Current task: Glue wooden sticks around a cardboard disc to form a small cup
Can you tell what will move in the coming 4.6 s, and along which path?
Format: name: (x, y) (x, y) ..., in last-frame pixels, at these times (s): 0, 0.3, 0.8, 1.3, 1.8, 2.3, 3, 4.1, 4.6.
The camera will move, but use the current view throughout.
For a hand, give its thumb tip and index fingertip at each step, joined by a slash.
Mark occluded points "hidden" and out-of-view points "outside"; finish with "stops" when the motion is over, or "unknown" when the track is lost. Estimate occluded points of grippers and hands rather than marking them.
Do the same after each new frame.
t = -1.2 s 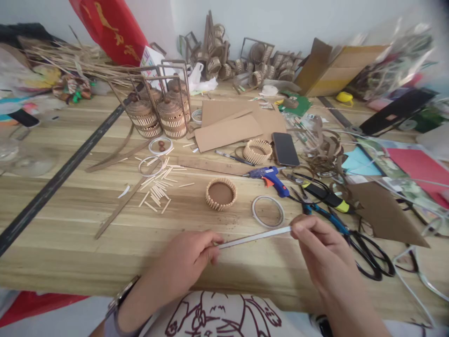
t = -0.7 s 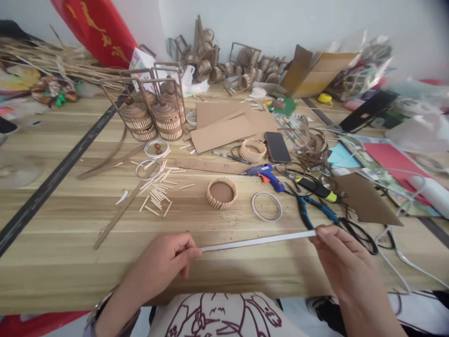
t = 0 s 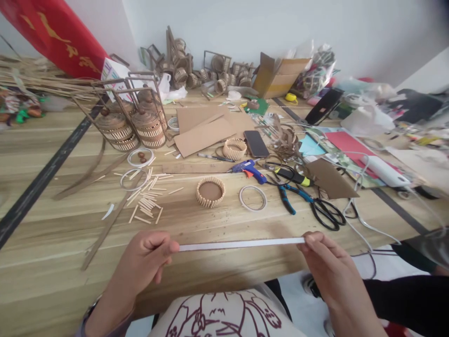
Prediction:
cardboard strip with white tape: (240, 244) (256, 245) (274, 240) (261, 215) (260, 217) (259, 217) (261, 223) stops
left hand: (179, 239)/(161, 264) (204, 241)/(190, 266) (232, 224)/(215, 240) (214, 200)/(214, 211) (222, 211)/(219, 215) (223, 212)/(219, 214) (216, 217)/(218, 217) stops
right hand: (307, 236)/(309, 243) (311, 237)/(315, 250) (240, 233)/(236, 233) (225, 207)/(233, 216) (224, 210)/(230, 217) (227, 206)/(229, 210) (220, 215)/(224, 219) (219, 215)/(224, 219) (227, 214)/(223, 214)

